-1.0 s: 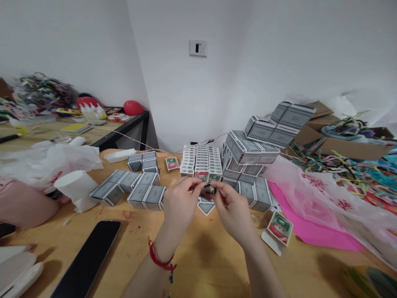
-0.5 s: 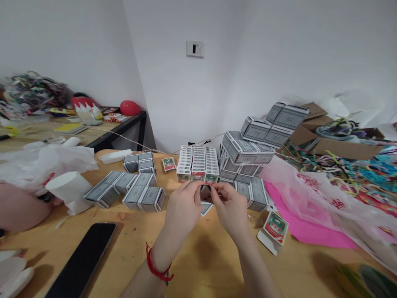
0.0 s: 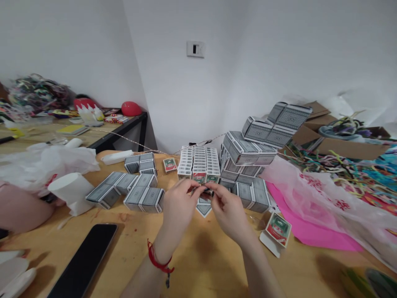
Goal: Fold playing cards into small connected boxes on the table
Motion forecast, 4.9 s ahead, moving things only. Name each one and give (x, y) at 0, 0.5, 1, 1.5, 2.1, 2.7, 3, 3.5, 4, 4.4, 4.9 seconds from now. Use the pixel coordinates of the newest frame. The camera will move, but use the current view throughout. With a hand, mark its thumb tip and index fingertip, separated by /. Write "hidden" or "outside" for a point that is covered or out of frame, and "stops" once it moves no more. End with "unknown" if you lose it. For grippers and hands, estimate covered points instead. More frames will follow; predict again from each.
left hand: (201, 187)/(199, 188) (195, 189)/(205, 184) (201, 187)/(200, 188) (195, 186)/(202, 176) (204, 190)/(210, 180) (207, 190)/(210, 179) (210, 189)/(209, 180) (202, 187)/(205, 190) (206, 189)/(208, 190) stops
right hand: (214, 196)/(205, 186) (216, 191)/(210, 187) (214, 196)/(206, 185) (218, 187)/(212, 179) (218, 189)/(212, 179) (216, 188)/(217, 179) (220, 185)/(219, 185) (217, 187)/(213, 185) (219, 188)/(215, 187) (216, 194)/(210, 190) (218, 198)/(211, 189)

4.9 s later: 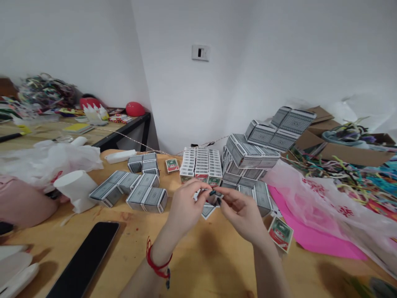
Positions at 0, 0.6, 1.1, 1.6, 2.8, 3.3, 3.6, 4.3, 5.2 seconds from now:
left hand: (207, 190)/(212, 191) (206, 191)/(216, 192) (210, 193)/(216, 190) (207, 194)/(218, 195) (205, 190)/(211, 188) (205, 192)/(210, 191) (201, 198)/(210, 200) (202, 195)/(207, 195) (203, 189)/(207, 179)
right hand: (220, 200)/(214, 191) (230, 197)/(220, 195) (225, 195)/(221, 193) (226, 196)/(220, 199) (218, 195)/(214, 186) (218, 192)/(213, 188) (216, 199)/(209, 197) (219, 198)/(212, 197) (224, 191)/(214, 195)

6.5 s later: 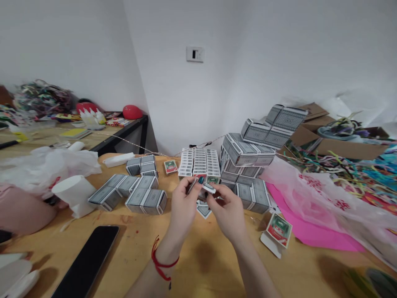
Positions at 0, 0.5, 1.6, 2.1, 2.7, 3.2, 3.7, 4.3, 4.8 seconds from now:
folded playing cards: (205, 188) (207, 192) (208, 196) (206, 201) (208, 195) (203, 218) (205, 223) stops
left hand: (202, 182)/(201, 182) (205, 184)/(207, 184) (200, 191)/(206, 190) (192, 193)/(203, 189) (202, 200)/(198, 187) (200, 217)/(204, 210) (199, 217)/(202, 216) stops
right hand: (208, 195)/(205, 187) (215, 192)/(210, 188) (217, 195)/(211, 192) (219, 201)/(208, 194) (214, 198)/(214, 201) (209, 218)/(208, 208) (209, 217)/(208, 217) (206, 217)/(202, 217) (206, 218)/(205, 220)

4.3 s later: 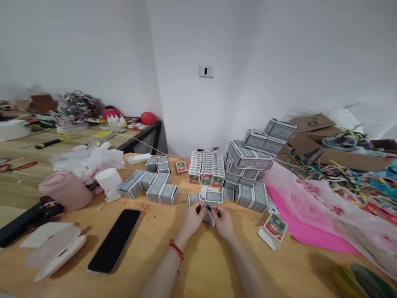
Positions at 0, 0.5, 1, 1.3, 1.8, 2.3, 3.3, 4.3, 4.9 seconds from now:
right hand: (210, 210)/(208, 211) (211, 210)/(210, 213) (213, 213)/(213, 216) (214, 213)/(212, 215) (213, 211)/(213, 214) (211, 211)/(211, 215) (215, 211)/(214, 213) (217, 210)/(213, 210) (220, 210)/(216, 209)

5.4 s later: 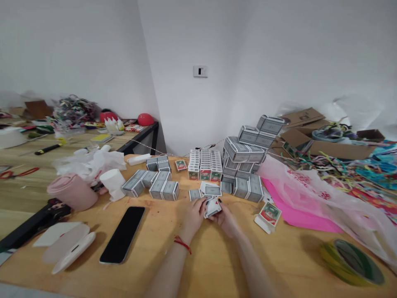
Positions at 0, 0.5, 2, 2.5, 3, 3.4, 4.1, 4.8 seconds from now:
folded playing cards: (213, 207) (211, 208) (216, 207) (220, 206) (222, 204) (216, 211) stops
left hand: (204, 206)/(208, 200) (203, 205)/(207, 201) (216, 217)/(215, 199) (217, 222)/(217, 200) (217, 221)/(218, 200) (217, 224)/(218, 204) (211, 221)/(215, 202) (209, 222)/(215, 201)
right hand: (219, 202)/(211, 203) (214, 206)/(208, 209) (217, 207)/(215, 200) (225, 200)/(225, 193) (225, 199)/(221, 196) (217, 207)/(215, 203) (216, 210)/(215, 203) (213, 212)/(214, 204)

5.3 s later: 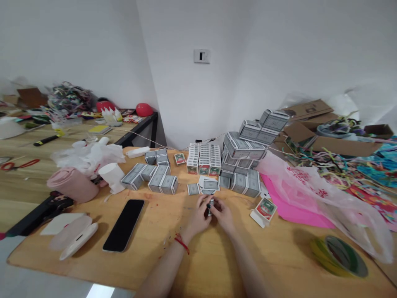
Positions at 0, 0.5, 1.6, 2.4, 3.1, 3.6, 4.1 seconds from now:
left hand: (208, 216)/(213, 196) (205, 202)/(202, 190) (212, 219)/(211, 198) (207, 214)/(208, 196) (204, 213)/(209, 198) (204, 213)/(208, 197) (207, 212)/(206, 197)
right hand: (209, 206)/(210, 198) (211, 214)/(215, 197) (215, 213)/(218, 195) (214, 206)/(211, 212) (211, 208)/(208, 211) (213, 209)/(211, 201) (211, 209)/(208, 208)

